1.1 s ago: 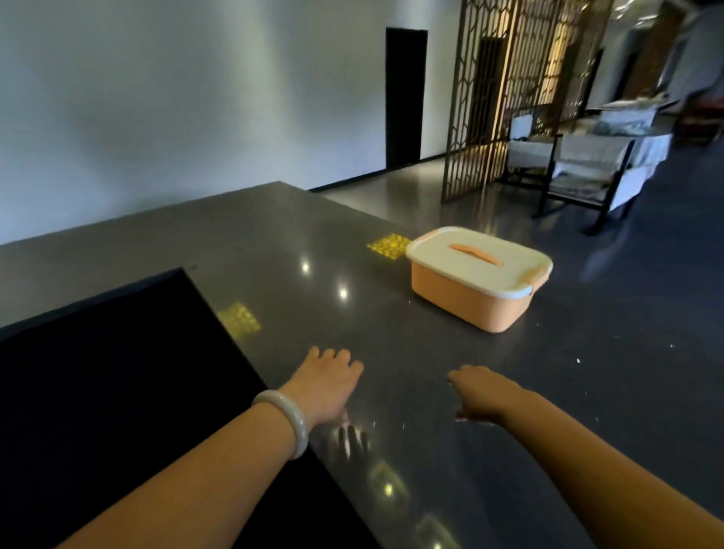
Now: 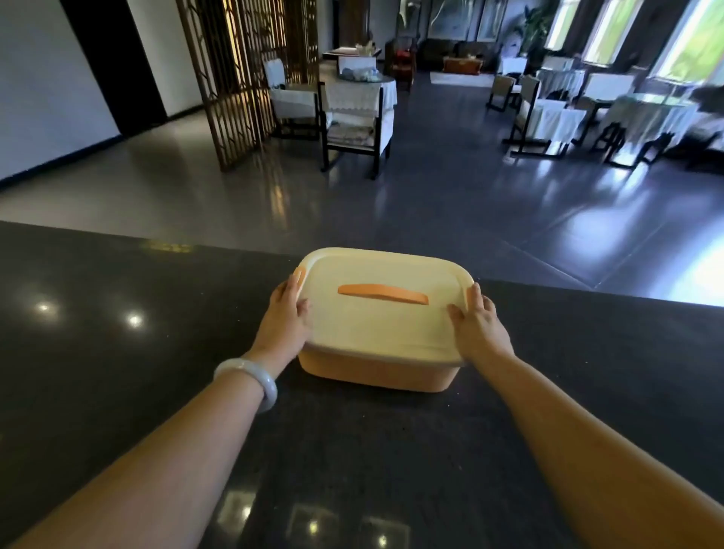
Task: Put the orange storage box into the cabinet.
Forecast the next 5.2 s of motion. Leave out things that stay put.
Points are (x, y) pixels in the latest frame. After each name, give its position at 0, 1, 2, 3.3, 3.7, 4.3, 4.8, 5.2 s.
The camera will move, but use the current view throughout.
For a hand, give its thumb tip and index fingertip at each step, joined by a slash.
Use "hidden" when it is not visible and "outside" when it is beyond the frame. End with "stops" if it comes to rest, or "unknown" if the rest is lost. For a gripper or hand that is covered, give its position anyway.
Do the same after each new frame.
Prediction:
orange storage box with white lid: (381, 316) (441, 517) hidden hidden hidden hidden hidden hidden
left hand: (308, 297)/(294, 269) (292, 425)/(284, 438) outside unknown
right hand: (456, 304)/(479, 281) (560, 447)/(557, 486) unknown

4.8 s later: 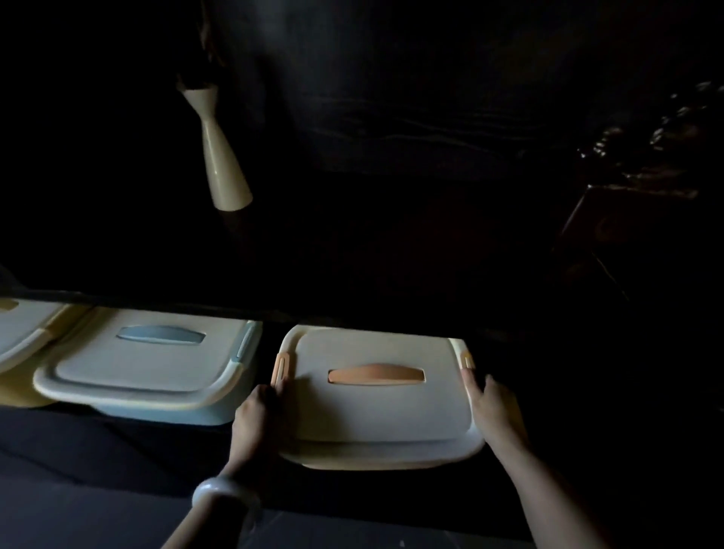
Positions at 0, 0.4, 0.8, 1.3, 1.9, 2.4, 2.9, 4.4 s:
orange storage box with white lid: (379, 396) (375, 384) (359, 375) (356, 369) (352, 371) (350, 372) (350, 374) (338, 378)
left hand: (278, 382)/(280, 404) (288, 373)/(281, 393) (313, 400)/(302, 393) (312, 395)/(291, 383) (303, 403)/(296, 388) (300, 398)/(293, 385) (299, 405)/(292, 389) (256, 432)/(248, 412)
right hand: (465, 368)/(477, 386) (463, 360)/(476, 379) (448, 352)/(462, 371) (438, 343)/(453, 354) (437, 348)/(449, 356) (435, 349)/(448, 358) (434, 351)/(444, 363) (412, 423)/(433, 417)

